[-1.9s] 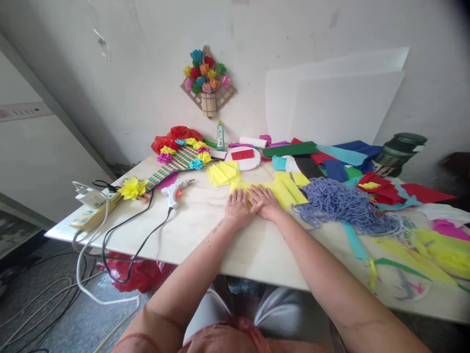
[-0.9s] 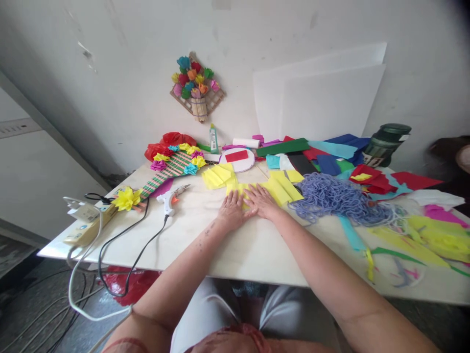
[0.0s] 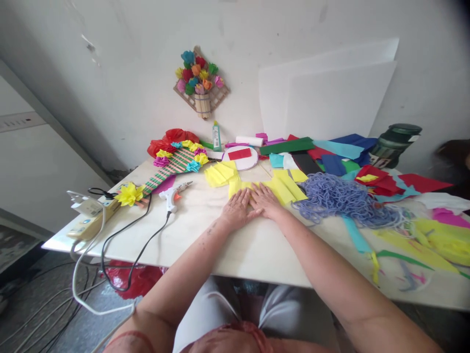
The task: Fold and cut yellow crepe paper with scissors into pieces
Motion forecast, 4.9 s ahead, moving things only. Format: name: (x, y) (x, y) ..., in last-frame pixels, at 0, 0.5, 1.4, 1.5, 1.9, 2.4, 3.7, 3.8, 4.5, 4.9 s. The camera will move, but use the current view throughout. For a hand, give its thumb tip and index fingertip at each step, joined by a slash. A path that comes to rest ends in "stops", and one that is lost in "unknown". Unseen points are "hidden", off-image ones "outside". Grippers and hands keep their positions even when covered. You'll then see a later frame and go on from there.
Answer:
left hand: (261, 213)/(251, 192) (260, 214)/(249, 193) (259, 213)/(249, 195) (259, 214)/(250, 194) (259, 215)/(254, 196) (260, 215)/(253, 196) (232, 197)/(228, 182) (232, 197)/(228, 183) (235, 198)/(223, 185) (235, 196)/(222, 184)
right hand: (249, 199)/(248, 189) (250, 200)/(248, 187) (258, 190)/(255, 179) (263, 186)/(259, 177) (263, 192)/(257, 181) (258, 197)/(252, 190) (255, 199)/(253, 190) stops

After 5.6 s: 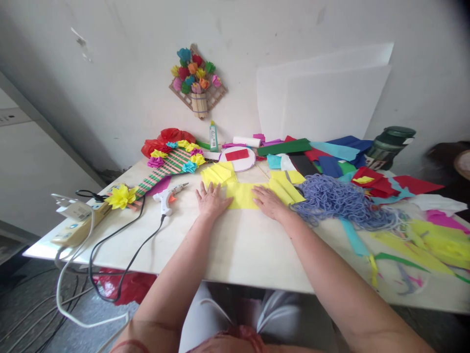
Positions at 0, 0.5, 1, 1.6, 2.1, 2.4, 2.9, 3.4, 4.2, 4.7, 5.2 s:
long yellow crepe paper strip: (262, 188) (261, 188) (265, 188) (264, 192) (271, 191) (270, 189) (270, 188) (267, 187) (266, 188) (274, 190) (275, 190)
left hand: (232, 198)/(219, 185) (232, 197)/(222, 183) (258, 206)/(253, 191) unknown
right hand: (254, 199)/(251, 190) (255, 200)/(252, 191) (255, 201)/(252, 191) (265, 195)/(258, 185) (252, 188)/(250, 174) (253, 196)/(248, 183) (247, 199)/(247, 188) (246, 199)/(245, 189) stops

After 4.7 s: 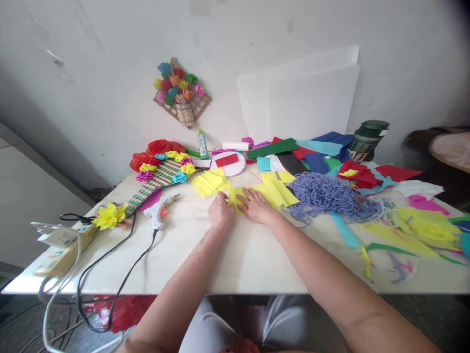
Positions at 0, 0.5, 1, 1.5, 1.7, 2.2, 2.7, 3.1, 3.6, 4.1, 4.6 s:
left hand: (230, 205)/(226, 198) (234, 207)/(236, 205) (237, 208)/(239, 206) (240, 211)/(242, 204) (237, 204)/(239, 206) (233, 205)/(227, 203) (235, 208)/(237, 204) (235, 208)/(241, 201) (241, 213)/(244, 203) (246, 211)/(246, 207) (232, 215)/(242, 203)
right hand: (238, 205)/(237, 195) (239, 205)/(239, 197) (239, 204)/(243, 189) (240, 203)/(239, 194) (240, 204)/(239, 194) (239, 204)/(239, 194) (240, 204)/(239, 195) (240, 204)/(241, 193) (252, 201)/(249, 181) (248, 202)/(240, 193) (247, 202)/(240, 196)

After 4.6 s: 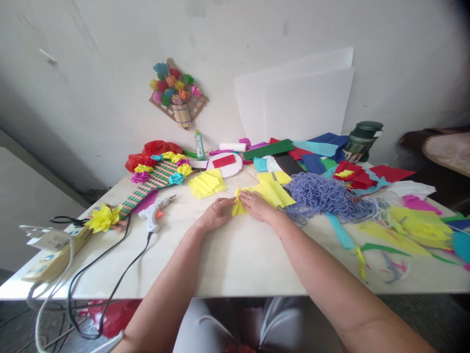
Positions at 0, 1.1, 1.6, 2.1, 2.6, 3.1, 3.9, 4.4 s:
long yellow crepe paper strip: (266, 194) (265, 194) (267, 192) (265, 188) (253, 182) (255, 182) (254, 182) (250, 182)
left hand: (228, 216)/(238, 205) (239, 203)/(234, 195) (238, 200)/(237, 200) (240, 195)/(236, 192) (232, 189)/(231, 189) (237, 191)/(235, 190) (240, 186)/(238, 193) (230, 186)/(229, 184)
right hand: (244, 204)/(236, 197) (245, 205)/(238, 190) (244, 204)/(237, 191) (249, 192)/(246, 179) (233, 198)/(234, 204) (240, 191)/(238, 191) (239, 193)/(239, 196) (243, 198)/(241, 203)

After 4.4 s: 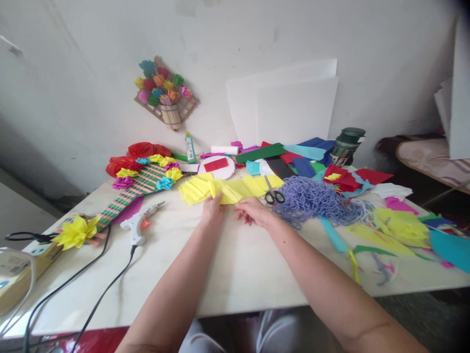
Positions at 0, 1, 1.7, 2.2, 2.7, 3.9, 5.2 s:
long yellow crepe paper strip: (244, 187) (239, 190) (227, 188) stops
black-handled scissors: (272, 191) (272, 185) (250, 200) (253, 209) (241, 210) (236, 206) (236, 207)
left hand: (224, 192)/(222, 189) (219, 196)/(218, 192) (213, 192)/(212, 188) (211, 191)/(206, 187) stops
right hand: (237, 204)/(236, 209) (275, 193)/(277, 189) (249, 200)/(248, 200) (255, 211)/(259, 216) (243, 209)/(250, 214) (236, 206)/(243, 212) (237, 208)/(241, 211)

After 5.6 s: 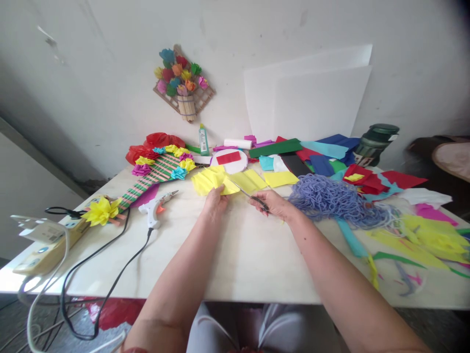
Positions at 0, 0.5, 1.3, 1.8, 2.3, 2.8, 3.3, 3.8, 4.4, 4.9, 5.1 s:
left hand: (223, 185)/(217, 177) (227, 185)/(221, 177) (227, 185)/(221, 178) (226, 185)/(220, 177) (227, 185)/(222, 178) (230, 186)/(226, 178) (229, 185)/(225, 179) (227, 184)/(223, 178) (231, 185)/(229, 179) stops

